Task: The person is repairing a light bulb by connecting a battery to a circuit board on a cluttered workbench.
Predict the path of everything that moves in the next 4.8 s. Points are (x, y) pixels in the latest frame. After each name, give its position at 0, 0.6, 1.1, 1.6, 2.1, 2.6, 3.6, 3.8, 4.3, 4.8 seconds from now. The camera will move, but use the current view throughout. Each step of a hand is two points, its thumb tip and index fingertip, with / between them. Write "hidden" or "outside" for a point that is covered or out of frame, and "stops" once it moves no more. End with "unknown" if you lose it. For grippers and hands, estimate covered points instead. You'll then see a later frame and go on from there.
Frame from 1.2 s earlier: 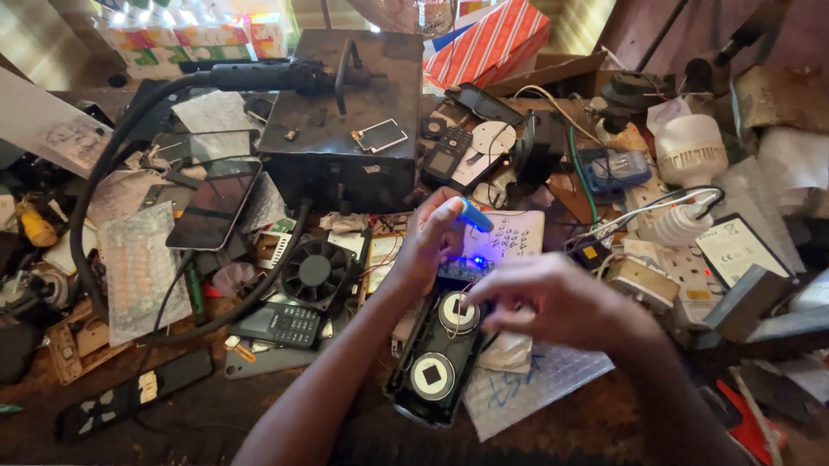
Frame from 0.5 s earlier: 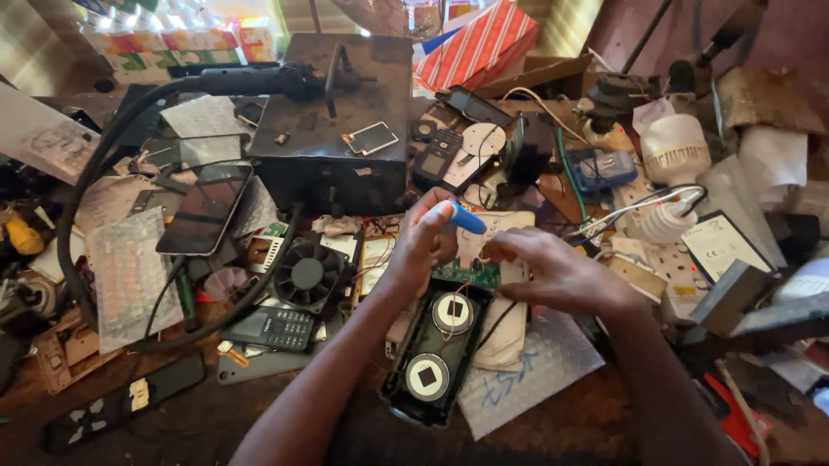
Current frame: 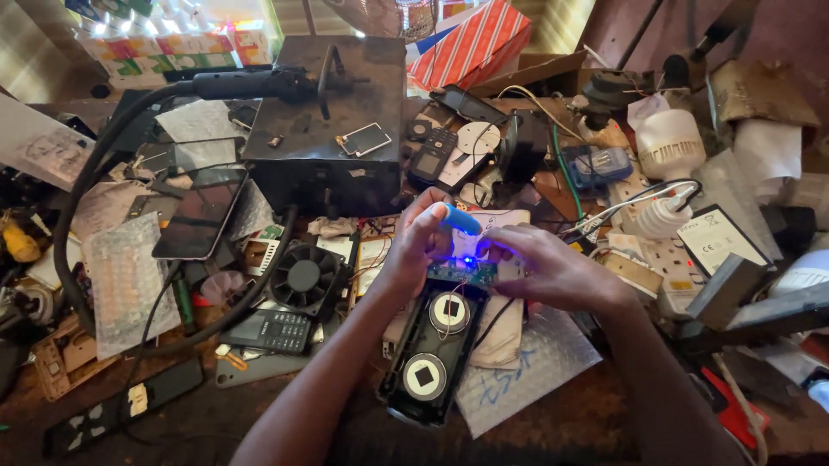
right hand: (503, 291)/(485, 247) (498, 292)/(480, 243) (498, 292)/(480, 243) (494, 293)/(476, 252) (491, 290)/(483, 260) (495, 287)/(483, 256) (495, 293)/(481, 263) (494, 293)/(477, 258) (494, 291)/(473, 240) (515, 230)/(516, 220)

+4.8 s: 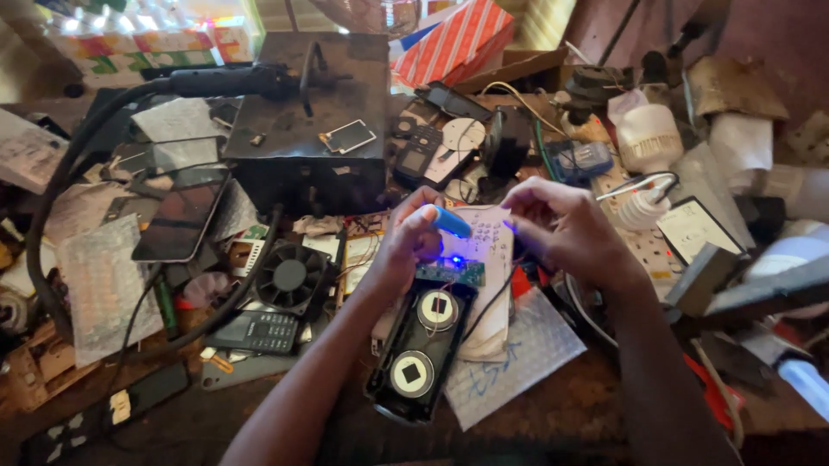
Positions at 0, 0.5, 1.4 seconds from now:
left hand: (431, 206)/(445, 209) (424, 198)/(426, 209) (443, 218)/(446, 217)
right hand: (503, 224)/(503, 213) (515, 381)/(507, 362) (107, 289)/(139, 265)

